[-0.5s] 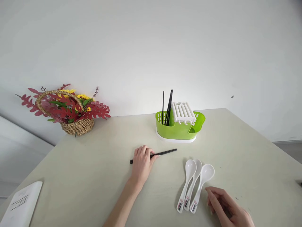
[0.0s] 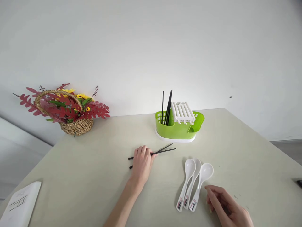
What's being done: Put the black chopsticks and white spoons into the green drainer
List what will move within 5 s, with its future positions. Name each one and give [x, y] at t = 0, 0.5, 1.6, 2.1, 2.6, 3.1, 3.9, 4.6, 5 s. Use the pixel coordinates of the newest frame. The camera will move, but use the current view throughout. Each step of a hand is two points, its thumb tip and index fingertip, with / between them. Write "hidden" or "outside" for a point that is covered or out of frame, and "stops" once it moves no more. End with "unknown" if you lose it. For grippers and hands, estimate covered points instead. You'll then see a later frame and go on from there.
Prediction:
pair of black chopsticks: [152, 154] [159, 153] [181, 163] [181, 171] [182, 168] [180, 160] [184, 104] [158, 111] [161, 110]
left hand: [155, 154]/[153, 156] [159, 154]/[160, 156] [176, 169]/[177, 176] [181, 183]/[184, 181] [181, 179]/[185, 180] [178, 177]/[180, 172] [163, 157]/[162, 148] [162, 154]/[161, 153] [162, 155]/[162, 156]

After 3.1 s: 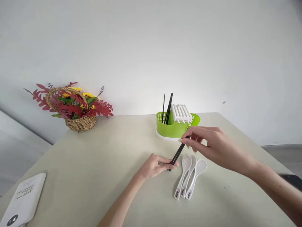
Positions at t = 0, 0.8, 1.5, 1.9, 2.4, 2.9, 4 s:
pair of black chopsticks: [179, 153] [183, 102] [160, 110] [162, 110] [165, 109] stops
left hand: [176, 168]/[178, 164] [163, 152]/[162, 145] [162, 150]/[161, 149] [162, 151]/[162, 152] [162, 150]/[163, 152] [163, 150]/[163, 153] [164, 152]/[164, 155]
right hand: [183, 139]/[185, 145] [205, 79]/[205, 90] [157, 101]/[161, 102] [161, 99]/[162, 101] [170, 122]/[170, 127] [202, 152]/[200, 154] [197, 153]/[210, 160]

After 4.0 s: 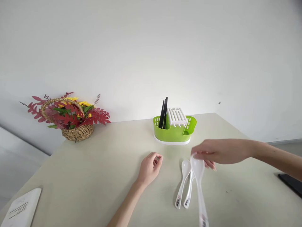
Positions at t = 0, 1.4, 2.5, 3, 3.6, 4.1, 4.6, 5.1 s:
white spoon: [200, 187] hidden [153, 121] stops
white spoon: [191, 183] [191, 183] [191, 183] [191, 181] [196, 187] [193, 130] [161, 120] [158, 126]
right hand: [195, 159]/[209, 166] [159, 119]/[161, 123] [186, 152]/[182, 150] [198, 166]/[196, 163] [200, 169]/[196, 169] [209, 121]/[207, 121] [167, 114]/[164, 116] [163, 124]/[161, 126]

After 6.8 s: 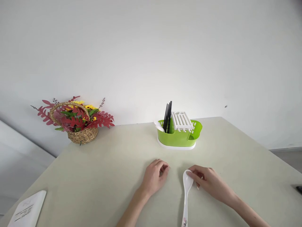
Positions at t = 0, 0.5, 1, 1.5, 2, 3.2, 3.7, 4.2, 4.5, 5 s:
white spoon: [186, 194] [182, 131] [171, 127] [215, 124] stops
left hand: [168, 167]/[169, 171] [168, 168]/[169, 172] [168, 168]/[169, 172] [167, 168]/[169, 173] [167, 169]/[169, 173] [168, 169]/[169, 173] [165, 167]/[166, 157] [168, 169]/[172, 166] [166, 168]/[169, 165] [167, 170]/[169, 167]
right hand: [189, 171]/[189, 180] [197, 124]/[195, 124] [176, 124]/[172, 129] [172, 132]/[170, 134] [174, 135]/[173, 119] [214, 130]/[217, 113] [173, 165]/[163, 155] [169, 165]/[163, 153] [170, 164]/[164, 153] [169, 163]/[167, 149]

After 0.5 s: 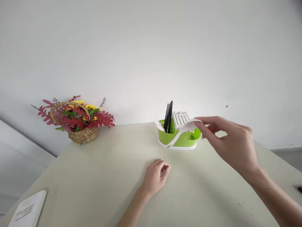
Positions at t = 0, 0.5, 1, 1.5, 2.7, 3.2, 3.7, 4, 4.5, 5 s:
white spoon: [183, 131] [172, 126] [216, 124] stops
left hand: [168, 168]/[170, 172] [169, 168]/[170, 172] [168, 169]/[170, 173] [168, 169]/[170, 174] [168, 169]/[170, 173] [166, 167]/[167, 157] [169, 169]/[173, 166] [167, 168]/[170, 165] [167, 170]/[170, 167] [166, 169]/[168, 167]
right hand: [199, 124]/[196, 124] [177, 124]/[173, 129] [173, 132]/[171, 134] [174, 135]/[173, 119] [215, 130]/[218, 113] [174, 165]/[164, 155] [170, 165]/[164, 153] [171, 164]/[165, 153] [170, 163]/[168, 149] [171, 164]/[168, 150]

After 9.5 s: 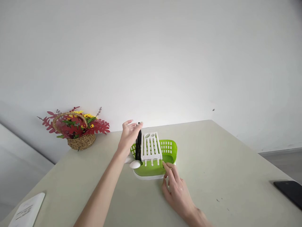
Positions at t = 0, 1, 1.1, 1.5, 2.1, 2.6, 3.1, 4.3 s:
bundle of black chopsticks: [139, 143] [75, 135] [41, 131] [78, 176] [92, 177] [91, 174] [94, 187] [89, 192]

